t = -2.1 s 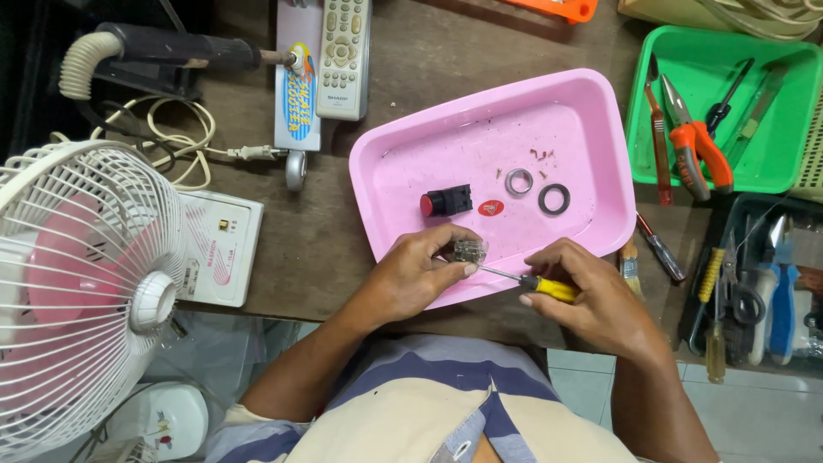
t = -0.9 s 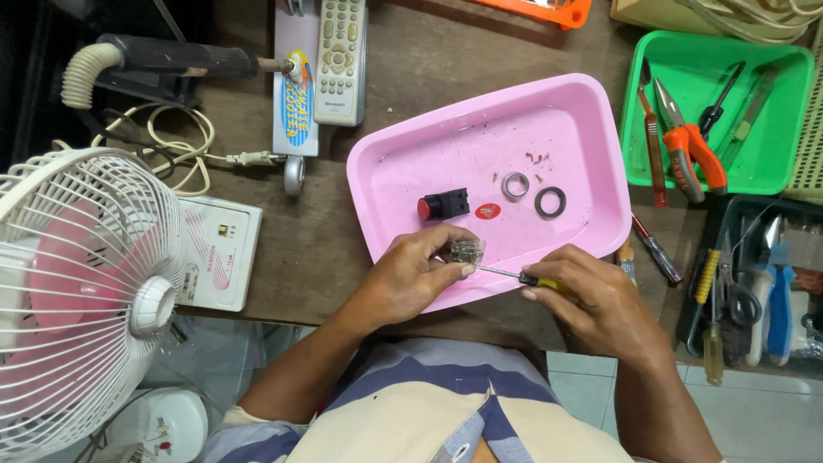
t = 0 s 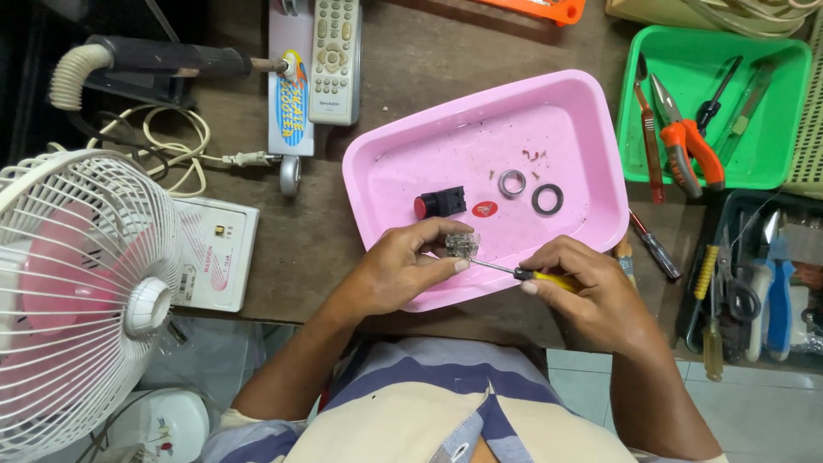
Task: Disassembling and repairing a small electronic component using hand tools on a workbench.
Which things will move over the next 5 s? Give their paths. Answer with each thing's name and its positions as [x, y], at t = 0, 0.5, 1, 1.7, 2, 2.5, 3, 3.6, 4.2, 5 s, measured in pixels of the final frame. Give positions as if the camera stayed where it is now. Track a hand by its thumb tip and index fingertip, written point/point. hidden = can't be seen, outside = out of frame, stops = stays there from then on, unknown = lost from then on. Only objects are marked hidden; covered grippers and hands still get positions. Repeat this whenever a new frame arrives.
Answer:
yellow-handled screwdriver: [523, 274] [534, 263] [522, 262] [520, 259] [522, 265] [540, 256] [523, 255] [522, 258] [521, 255] [519, 264]
left hand: [454, 268]/[465, 234] [452, 248]/[464, 226] [454, 249]/[464, 228] [455, 251]/[468, 232] [456, 253]/[471, 234] [452, 251]/[462, 217] [463, 259]/[468, 240] [463, 262]/[472, 243] [461, 260]/[473, 240] [461, 258]/[471, 232]
right hand: [528, 287]/[526, 271] [536, 278]/[536, 259] [527, 276]/[524, 257] [525, 272]/[519, 264] [523, 279]/[521, 261] [544, 272]/[543, 252] [528, 274]/[527, 250] [528, 274]/[524, 251] [528, 269]/[523, 248] [522, 281]/[521, 257]

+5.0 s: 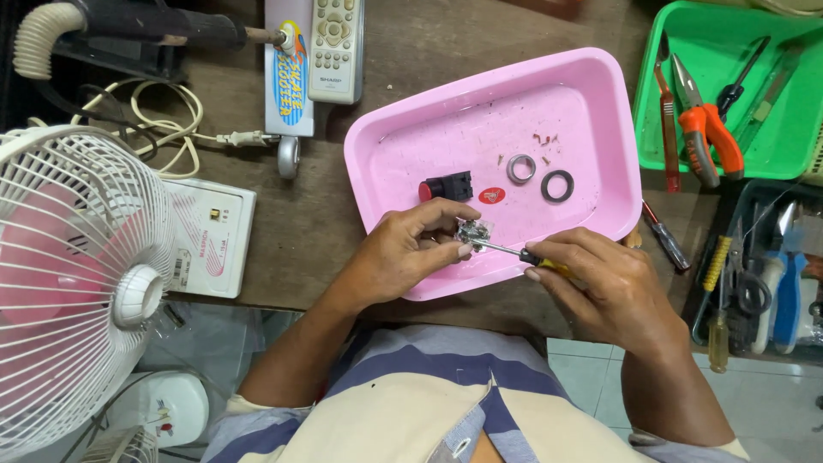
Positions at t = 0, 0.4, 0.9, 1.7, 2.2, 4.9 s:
yellow-handled screwdriver: [529, 256] [529, 254] [526, 258] [524, 260] [554, 247] [573, 167]
clear plastic switch contact block: [473, 233] [474, 234] [472, 237] [472, 240] [473, 223] [463, 181]
left hand: [468, 248]/[479, 221] [469, 250]/[478, 222] [462, 251]/[475, 225] [464, 249]/[481, 221] [464, 237]/[478, 208] [456, 200]/[455, 158]
right hand: [531, 273]/[531, 248] [534, 268]/[532, 246] [531, 275]/[524, 251] [527, 271]/[521, 259] [557, 261]/[556, 241] [699, 302]/[741, 244]

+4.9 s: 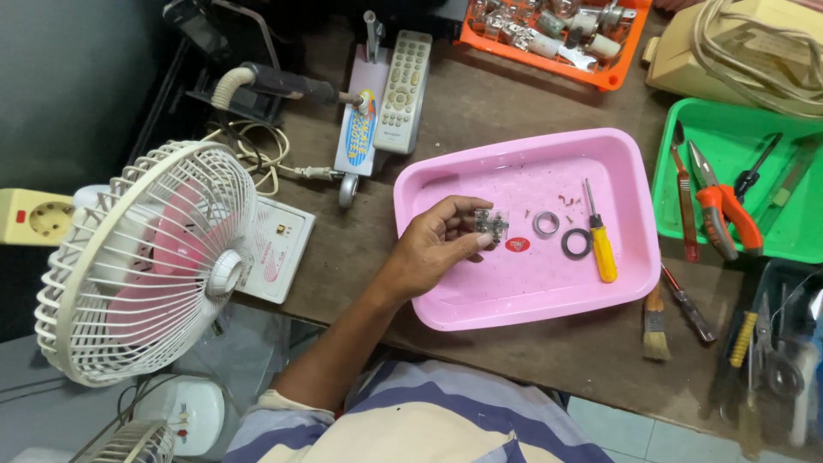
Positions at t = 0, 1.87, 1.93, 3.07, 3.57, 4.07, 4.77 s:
clear plastic switch contact block: [490, 224] [604, 247] [602, 249] [581, 214] [591, 216] stops
black push-button switch body with red cap: [474, 230] [474, 230] [474, 230] [525, 217] [529, 234] [532, 231] [534, 229]
left hand: [483, 239]/[485, 204] [688, 461]/[665, 461] [670, 433]/[641, 440] [507, 231]/[530, 197] [520, 251]/[540, 218] [527, 249]/[546, 216] [527, 249]/[546, 212]
right hand: [698, 346]/[732, 293] [595, 260]/[620, 235] [595, 260]/[618, 236] [580, 228]/[595, 199] [593, 229]/[596, 197] [613, 226]/[592, 210] [602, 236]/[595, 210]

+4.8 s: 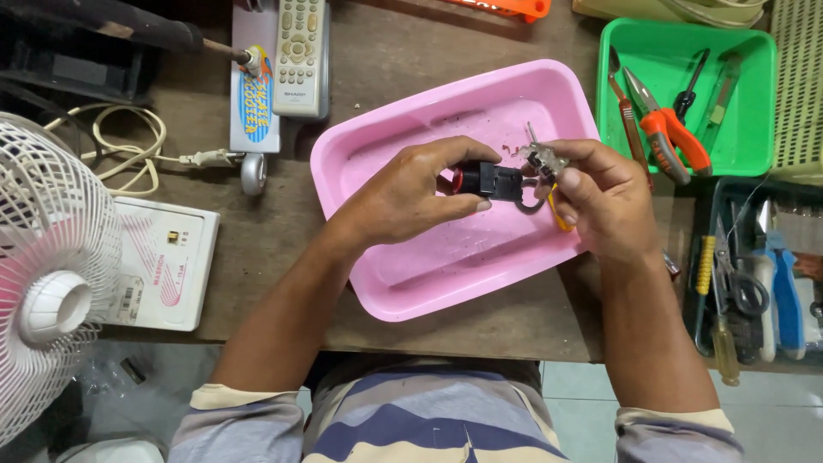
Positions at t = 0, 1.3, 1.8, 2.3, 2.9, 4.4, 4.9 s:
clear plastic switch contact block: [545, 162] [508, 177] [502, 178] stops
black push-button switch body with red cap: [487, 180] [473, 173] [473, 174] [478, 181] [477, 185] [473, 185] [470, 180]
left hand: [484, 204]/[498, 158] [483, 197]/[497, 152] [489, 195]/[500, 151] [488, 199]/[501, 168] [491, 199]/[499, 175] [484, 209]/[491, 169] [486, 191]/[494, 165]
right hand: [562, 178]/[550, 152] [511, 193]/[516, 153] [501, 197]/[517, 151] [509, 192]/[508, 162] [513, 189]/[509, 173] [517, 186]/[514, 181] [511, 203]/[510, 173]

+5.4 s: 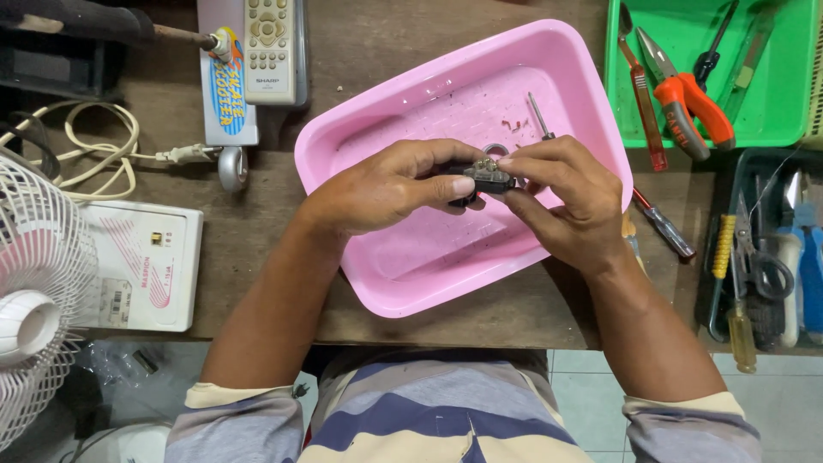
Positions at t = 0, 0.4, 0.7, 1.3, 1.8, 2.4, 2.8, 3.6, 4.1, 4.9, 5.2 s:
clear plastic switch contact block: [489, 172] [485, 176] [484, 173] [474, 175] [473, 179] [466, 179] [467, 180] [464, 176] [471, 186] [472, 195] [476, 192]
black push-button switch body with red cap: [465, 176] [466, 175] [468, 174] [457, 172] [457, 169] [448, 166] [447, 170] [441, 171] [446, 176] [443, 190] [447, 191]
left hand: [474, 183]/[494, 163] [474, 185]/[499, 150] [471, 180]/[496, 148] [470, 206]/[483, 157] [466, 215]/[488, 153] [460, 214]/[482, 146] [463, 212]/[477, 157] [460, 206]/[469, 159] [462, 212]/[475, 150] [460, 219]/[470, 154] [458, 215]/[470, 159]
right hand: [498, 187]/[502, 162] [496, 192]/[498, 174] [495, 191]/[502, 167] [504, 183]/[490, 176] [503, 182]/[488, 179] [498, 186]/[482, 185] [500, 187]/[483, 183] [495, 188]/[480, 187] [487, 204]/[478, 198] [486, 213]/[471, 178] [488, 214]/[476, 178]

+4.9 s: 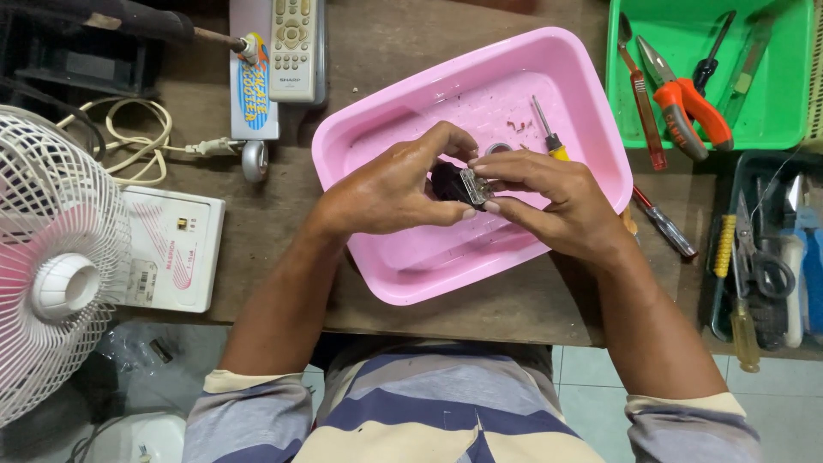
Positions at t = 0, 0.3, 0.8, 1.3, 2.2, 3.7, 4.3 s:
clear plastic switch contact block: [476, 186] [480, 184] [484, 185] [491, 170] [497, 180] [508, 164] [508, 163]
black push-button switch body with red cap: [449, 181] [453, 182] [461, 181] [463, 170] [474, 177] [487, 166] [489, 168]
left hand: [464, 208]/[475, 148] [462, 205]/[474, 153] [475, 202]/[485, 163] [490, 194]/[483, 154] [485, 189]/[494, 171] [501, 181]/[501, 160] [496, 184]/[497, 166]
right hand: [489, 204]/[476, 170] [491, 204]/[480, 170] [501, 203]/[485, 177] [490, 192]/[493, 154] [494, 188]/[495, 161] [515, 177]/[524, 167] [519, 171]/[522, 166]

